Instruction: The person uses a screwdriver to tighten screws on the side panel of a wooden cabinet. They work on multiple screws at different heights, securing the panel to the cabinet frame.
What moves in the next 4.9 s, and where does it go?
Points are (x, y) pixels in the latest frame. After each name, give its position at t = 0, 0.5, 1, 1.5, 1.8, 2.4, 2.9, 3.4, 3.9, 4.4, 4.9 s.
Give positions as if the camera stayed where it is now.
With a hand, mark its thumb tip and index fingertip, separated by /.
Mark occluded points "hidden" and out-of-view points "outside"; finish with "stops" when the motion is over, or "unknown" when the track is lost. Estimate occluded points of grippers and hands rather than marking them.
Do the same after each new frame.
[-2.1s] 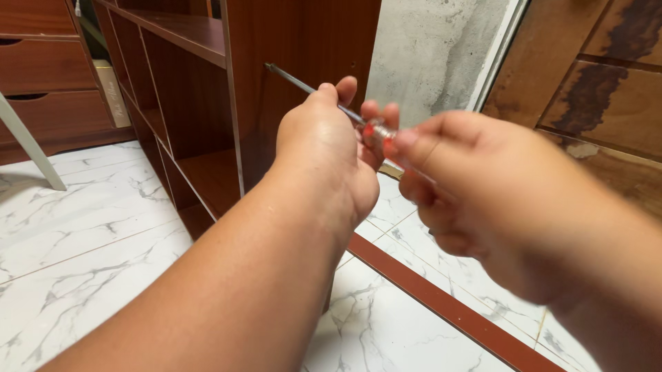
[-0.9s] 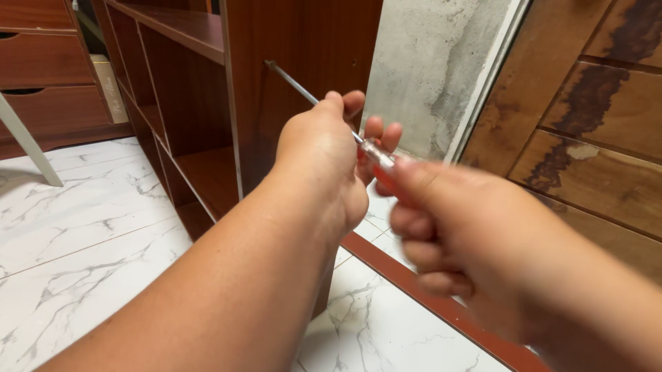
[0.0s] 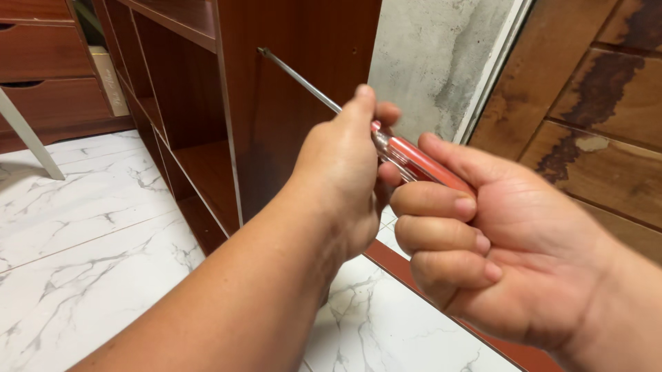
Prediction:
red and clear handled screwdriver: (376, 134) (378, 121) (383, 138) (380, 133) (385, 135) (386, 127) (383, 123) (375, 135) (375, 117) (378, 120) (385, 135)
left hand: (361, 85)/(397, 113) (357, 71)/(385, 107) (364, 98)/(397, 124) (365, 92)/(396, 123) (372, 76)/(408, 117) (381, 83)/(409, 122) (380, 80)/(410, 120) (376, 94)/(400, 134) (373, 74)/(404, 116) (383, 85)/(407, 130) (384, 105)/(395, 155)
right hand: (431, 128)/(403, 174) (404, 154)/(400, 192) (411, 149)/(414, 183) (412, 142)/(396, 178) (421, 141)/(414, 162) (416, 138)/(415, 159) (423, 111)/(411, 140) (426, 116)/(401, 155) (420, 130)/(386, 167) (410, 138)/(404, 154) (413, 148)/(421, 145)

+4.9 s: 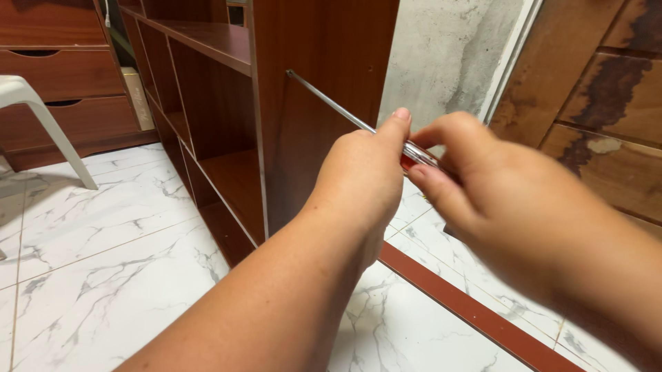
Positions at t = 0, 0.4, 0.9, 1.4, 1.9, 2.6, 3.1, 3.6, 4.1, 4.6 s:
red and clear handled screwdriver: (399, 146) (395, 127) (391, 134) (397, 128) (393, 125) (385, 131) (386, 145) (395, 137) (387, 124) (386, 141)
left hand: (398, 117)/(409, 164) (394, 98)/(419, 120) (385, 105)/(417, 120) (395, 103)/(406, 130) (381, 103)/(406, 111) (380, 107)/(407, 125) (386, 103)/(399, 150) (394, 106)/(405, 132) (377, 109)/(403, 107) (390, 109)/(382, 145)
right hand: (426, 158)/(434, 154) (453, 123)/(416, 143) (426, 145)/(401, 176) (428, 126)/(418, 163) (440, 116)/(411, 160) (423, 118)/(396, 155) (409, 130)/(399, 167) (406, 159)/(421, 161) (422, 117)/(398, 149) (397, 142)/(377, 186)

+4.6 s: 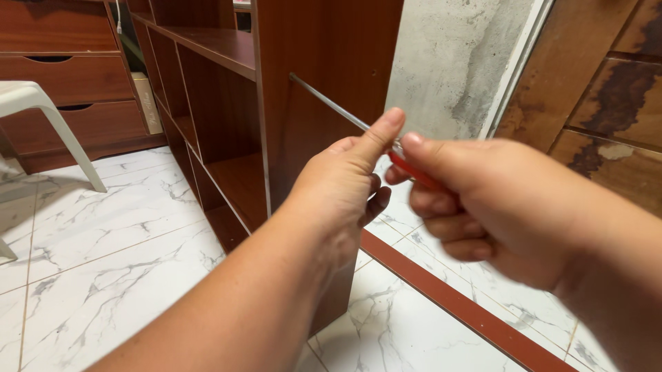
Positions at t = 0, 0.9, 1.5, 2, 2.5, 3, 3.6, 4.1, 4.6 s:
red and clear handled screwdriver: (391, 145) (384, 120) (387, 130) (372, 125) (380, 109) (385, 95) (473, 102) (448, 181) (490, 189)
small metal screw: hidden hidden hidden hidden hidden hidden (372, 109) (378, 94) (384, 86)
left hand: (395, 112)/(387, 148) (376, 110)/(395, 129) (391, 118)/(401, 153) (380, 91)/(379, 139) (369, 95)/(387, 134) (372, 139)/(399, 155) (379, 110)/(401, 116) (388, 101)/(395, 105) (394, 87)/(403, 92)
right hand: (401, 145)/(381, 190) (435, 118)/(406, 140) (417, 129)/(407, 163) (407, 119)/(393, 182) (426, 96)/(394, 143) (410, 95)/(397, 141) (502, 126)/(475, 159) (486, 224)/(460, 245) (527, 227)/(501, 237)

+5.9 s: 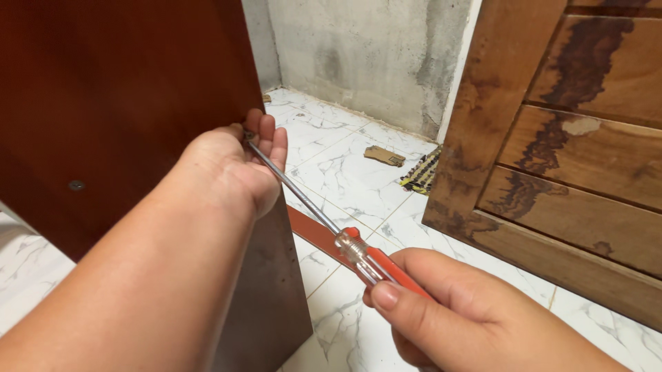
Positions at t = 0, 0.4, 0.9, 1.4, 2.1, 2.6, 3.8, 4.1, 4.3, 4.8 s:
red and clear handled screwdriver: (348, 242) (356, 235) (370, 237) (375, 244) (364, 217) (366, 198) (344, 200) (354, 198) (355, 187) (362, 193)
small metal screw: (247, 138) (244, 133) (245, 135) (248, 136) (242, 133) (237, 127) (231, 125) (227, 131) (228, 132) (215, 143)
left hand: (233, 129)/(252, 119) (223, 135)/(240, 127) (164, 175)/(182, 167) (163, 176)/(182, 171) (220, 132)/(237, 131) (234, 121)/(260, 121) (267, 124)/(289, 129) (310, 164)/(333, 166) (305, 160)/(327, 161) (349, 174)/(357, 166)
right hand: (380, 301)/(379, 310) (403, 305)/(399, 302) (428, 299)/(415, 284) (424, 307)/(414, 286) (418, 281)/(425, 254) (427, 194)/(385, 250) (382, 220)/(380, 255) (413, 187)/(386, 234) (401, 199)/(408, 231) (405, 172)/(378, 236)

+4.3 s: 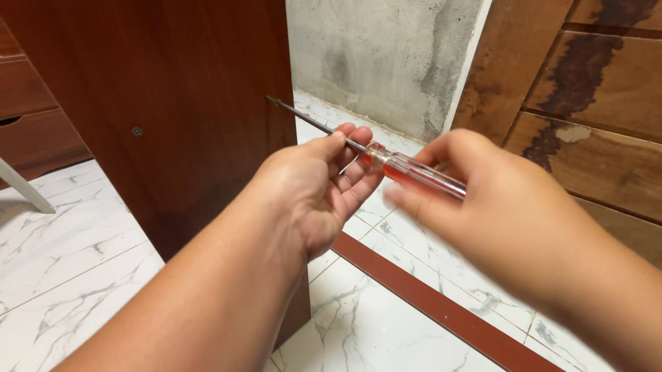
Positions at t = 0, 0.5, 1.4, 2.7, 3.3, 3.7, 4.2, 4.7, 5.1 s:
red and clear handled screwdriver: (373, 155) (383, 154) (370, 176) (356, 168) (366, 160) (361, 163) (358, 161) (355, 161) (359, 176)
small metal screw: (272, 99) (271, 99) (278, 111) (263, 108) (267, 111) (261, 107) (261, 118) (258, 114) (264, 115)
left hand: (331, 132)/(350, 134) (372, 139)/(378, 135) (376, 160)/(370, 171) (367, 140)/(363, 157) (366, 134)/(364, 160) (357, 147)/(360, 145) (360, 128)/(372, 150) (349, 139)/(374, 146) (362, 156)/(370, 175)
right hand: (414, 161)/(416, 196) (421, 133)/(396, 185) (386, 183)/(389, 224) (378, 173)/(380, 216) (378, 176)/(392, 205) (395, 167)/(381, 213) (397, 154)/(375, 191) (390, 155)/(373, 196) (380, 173)/(377, 214)

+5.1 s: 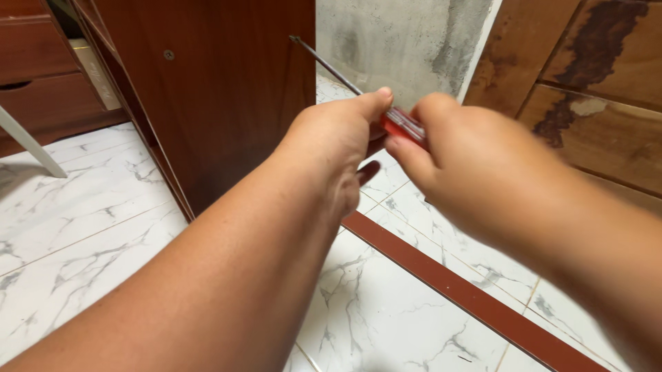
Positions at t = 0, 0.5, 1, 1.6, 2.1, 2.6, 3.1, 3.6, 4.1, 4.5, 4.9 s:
red and clear handled screwdriver: (381, 111) (383, 87) (384, 101) (371, 96) (389, 90) (378, 93) (390, 101) (379, 76) (385, 79) (379, 101) (381, 67)
left hand: (385, 92)/(390, 112) (382, 70)/(396, 90) (373, 95)/(386, 99) (367, 70)/(393, 75) (386, 66)/(408, 70) (382, 74)/(392, 97) (388, 84)/(398, 93) (370, 58)/(391, 57) (388, 54)/(397, 91) (380, 85)/(397, 95) (367, 59)/(397, 70)
right hand: (402, 104)/(395, 148) (404, 87)/(393, 137) (416, 84)/(394, 122) (408, 68)/(387, 108) (411, 74)/(375, 107) (387, 94)/(363, 138) (406, 96)/(402, 138) (418, 66)/(395, 93) (414, 69)/(396, 96) (401, 113)/(391, 126) (430, 44)/(388, 94)

